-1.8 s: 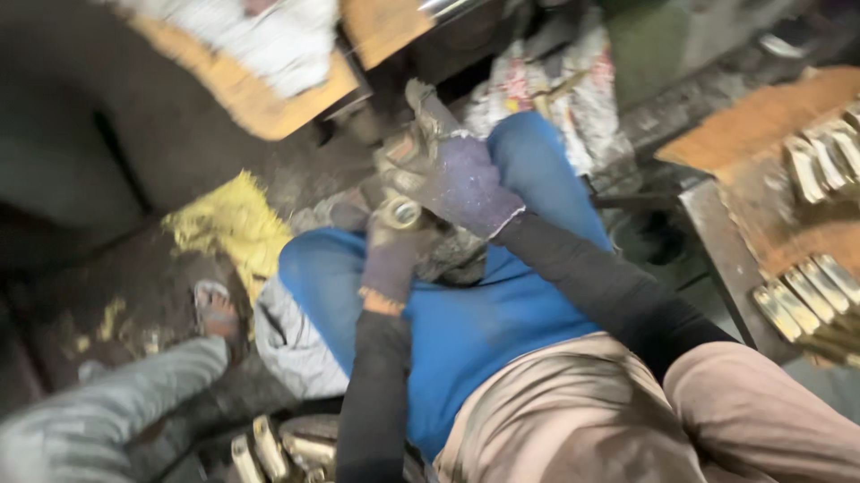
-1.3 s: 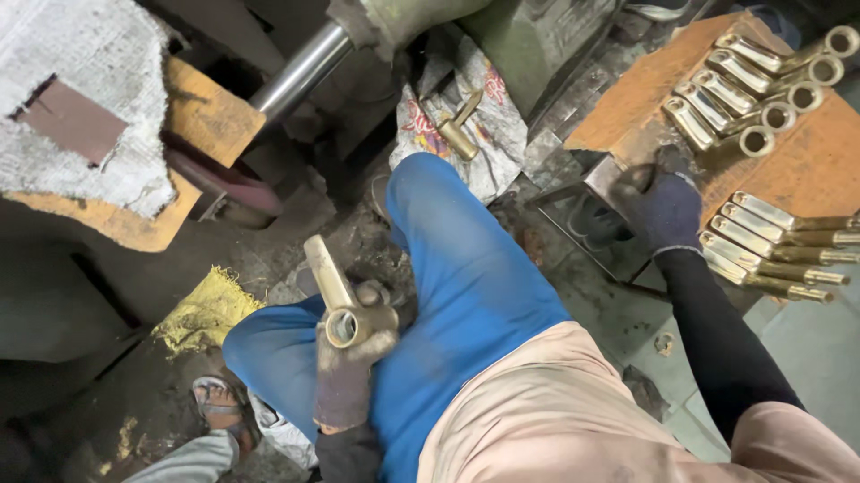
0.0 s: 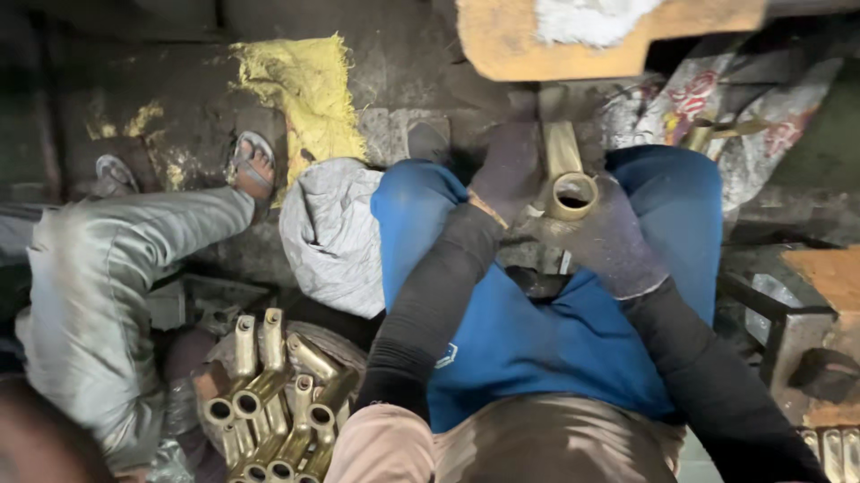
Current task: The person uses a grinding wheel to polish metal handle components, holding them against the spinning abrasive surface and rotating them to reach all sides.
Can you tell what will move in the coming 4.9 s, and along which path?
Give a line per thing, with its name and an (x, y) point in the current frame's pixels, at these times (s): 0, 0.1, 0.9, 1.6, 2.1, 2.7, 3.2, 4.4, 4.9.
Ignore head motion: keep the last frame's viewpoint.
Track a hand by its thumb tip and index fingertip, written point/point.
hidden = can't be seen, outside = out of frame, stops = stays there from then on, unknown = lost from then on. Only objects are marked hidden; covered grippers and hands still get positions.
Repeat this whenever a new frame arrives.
brass faucet body with spout: (568, 172) (562, 171) (549, 153) (626, 378) (608, 303) (562, 161) (551, 162) (542, 184) (547, 155)
left hand: (523, 109)/(560, 106) (537, 110)/(542, 90) (530, 103)/(519, 73) (578, 317)/(591, 270) (572, 241)/(603, 218) (544, 129)/(548, 98) (553, 117)/(544, 103) (531, 120)/(553, 110) (534, 112)/(539, 77)
right hand: (528, 222)/(543, 213) (526, 213)/(544, 203) (505, 174)/(525, 137) (572, 432)/(586, 383) (545, 375)/(555, 339) (507, 189)/(526, 154) (550, 210)/(513, 200) (510, 232)/(505, 217) (519, 180)/(523, 156)

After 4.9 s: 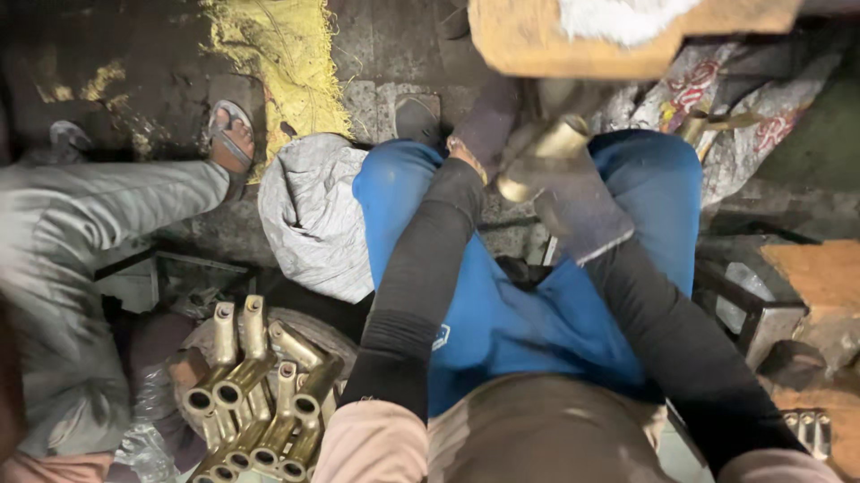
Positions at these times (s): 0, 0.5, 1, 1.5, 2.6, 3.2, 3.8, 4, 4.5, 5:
brass faucet body with spout: (548, 150) (551, 164) (540, 146) (594, 339) (543, 154) (546, 134) (610, 359) (622, 317) (469, 281) (165, 429)
left hand: (535, 103)/(541, 66) (511, 100)/(560, 100) (535, 121)/(527, 87) (531, 245)/(601, 259) (501, 84)/(535, 79) (526, 82)/(537, 60) (543, 306)/(594, 267) (489, 270)/(531, 221) (410, 315)/(394, 281) (167, 403)/(136, 415)
right hand: (521, 178)/(527, 153) (549, 224)/(560, 202) (539, 182)/(544, 140) (565, 379)/(570, 350) (532, 200)/(549, 182) (532, 194)/(540, 171) (575, 401)/(594, 336) (566, 371)/(576, 317) (502, 293)/(496, 256) (490, 270)/(486, 268)

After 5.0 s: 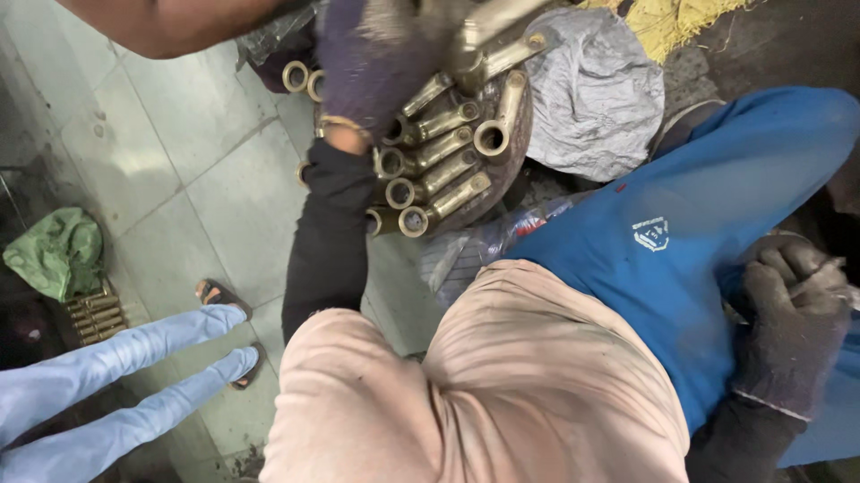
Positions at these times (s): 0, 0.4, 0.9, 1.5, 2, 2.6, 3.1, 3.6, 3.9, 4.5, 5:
brass faucet body with spout: (437, 40) (412, 48) (387, 34) (385, 36) (381, 36) (408, 56) stops
brass faucet body with spout: hidden hidden hidden hidden hidden hidden hidden outside outside outside (857, 454)
left hand: (456, 25)/outside (375, 28)/(371, 18) (381, 19)/(371, 16) (399, 21)/(381, 14) (401, 25)/(376, 15) (416, 47)/(375, 37) outside outside (846, 387)/outside (815, 421)/outside outside
right hand: (757, 277)/(756, 271) (726, 260)/(732, 263) (718, 262)/(720, 250) (723, 257)/(734, 248) (722, 251)/(733, 249) (731, 287)/(750, 279) (848, 417)/outside outside outside outside outside

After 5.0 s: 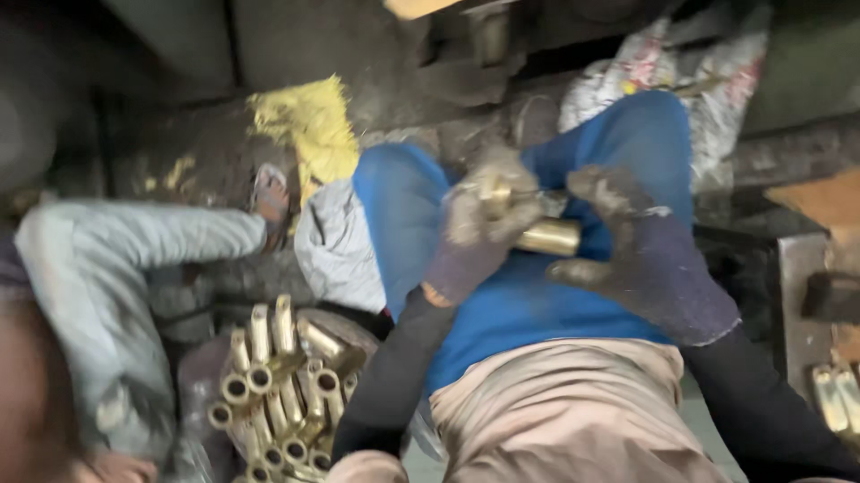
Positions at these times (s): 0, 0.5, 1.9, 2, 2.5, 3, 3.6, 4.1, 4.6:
brass faucet body with spout: (527, 221) (511, 139) (536, 233) (531, 233) (511, 163) (499, 137) (497, 138) (575, 262) (511, 160)
left hand: (535, 203)/(531, 191) (520, 131)/(516, 123) (544, 227)/(535, 199) (539, 225)/(532, 193) (508, 224)/(500, 205) (494, 200)/(489, 181) (494, 193)/(497, 176) (550, 264)/(548, 228) (503, 212)/(486, 204)
right hand: (560, 257)/(576, 186) (513, 189)/(522, 148) (521, 272)/(545, 217) (523, 280)/(544, 229) (501, 149)/(499, 145) (464, 105)/(473, 112) (472, 121)/(488, 133) (525, 271)/(545, 226) (498, 159)/(494, 152)

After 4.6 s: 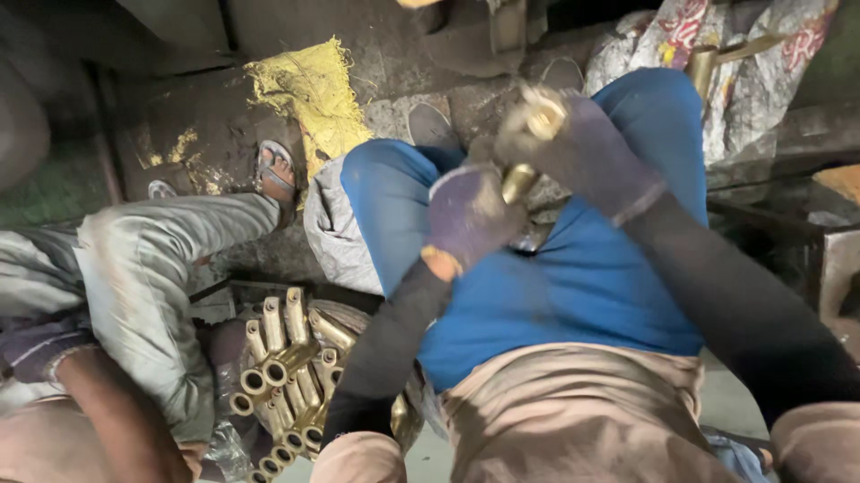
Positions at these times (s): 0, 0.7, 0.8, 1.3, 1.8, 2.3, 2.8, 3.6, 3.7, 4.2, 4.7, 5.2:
brass faucet body with spout: (529, 152) (512, 125) (517, 123) (604, 250) (497, 154) (545, 113) (519, 133) (455, 135) (456, 140) (621, 237) (585, 125) (574, 95)
dark polishing compound block: hidden hidden hidden hidden outside (673, 159) (578, 26) outside outside stops
left hand: (521, 205)/(502, 196) (509, 164)/(508, 142) (507, 172)/(510, 163) (562, 249)/(567, 203) (510, 218)/(517, 181) (536, 166)/(530, 125) (519, 169)/(519, 132) (466, 170)/(471, 134) (465, 168)/(471, 134) (534, 192)/(547, 158) (523, 114)/(537, 97) (515, 98)/(516, 76)
right hand: (515, 154)/(510, 148) (486, 103)/(487, 98) (486, 106)/(492, 104) (538, 271)/(566, 201) (835, 209)/(849, 202) (666, 191)/(655, 179) (536, 90)/(542, 55) (740, 189)/(764, 181) (643, 200)/(664, 156) (664, 276)/(597, 237) (586, 129)/(557, 111) (566, 84)/(545, 72)

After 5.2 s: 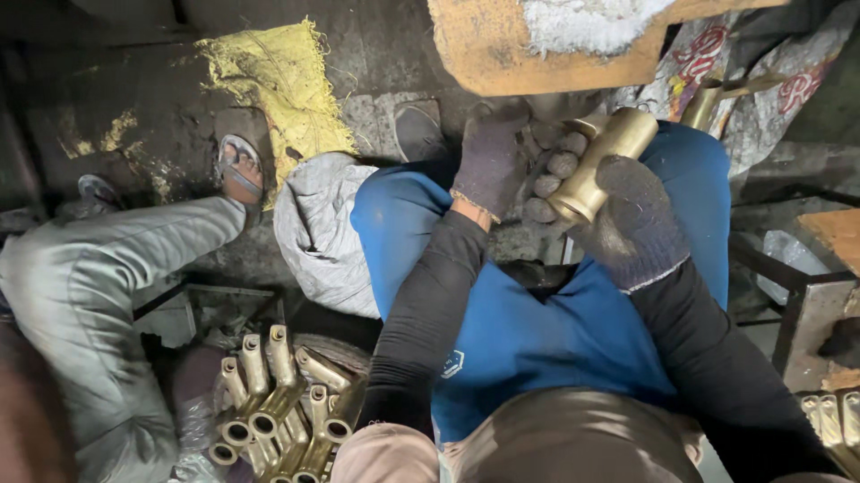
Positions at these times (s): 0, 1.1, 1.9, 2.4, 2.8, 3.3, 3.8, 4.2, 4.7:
brass faucet body with spout: (601, 158) (562, 148) (686, 398) (604, 139) (542, 128) (477, 111) (493, 130) (498, 239) (549, 265)
left hand: (527, 135)/(530, 111) (493, 113)/(509, 110) (538, 361)/(553, 362) (503, 142)/(522, 135) (472, 150)/(478, 128) (465, 110)/(464, 91) (447, 100)/(447, 78) (466, 133)/(465, 110) (541, 207)/(546, 178)
right hand: (609, 169)/(581, 140) (576, 155)/(536, 139) (711, 439)/(647, 368) (636, 169)/(618, 128) (564, 136)/(562, 138) (489, 113)/(448, 129) (508, 159)/(482, 135) (513, 245)/(514, 209) (590, 356)/(582, 271)

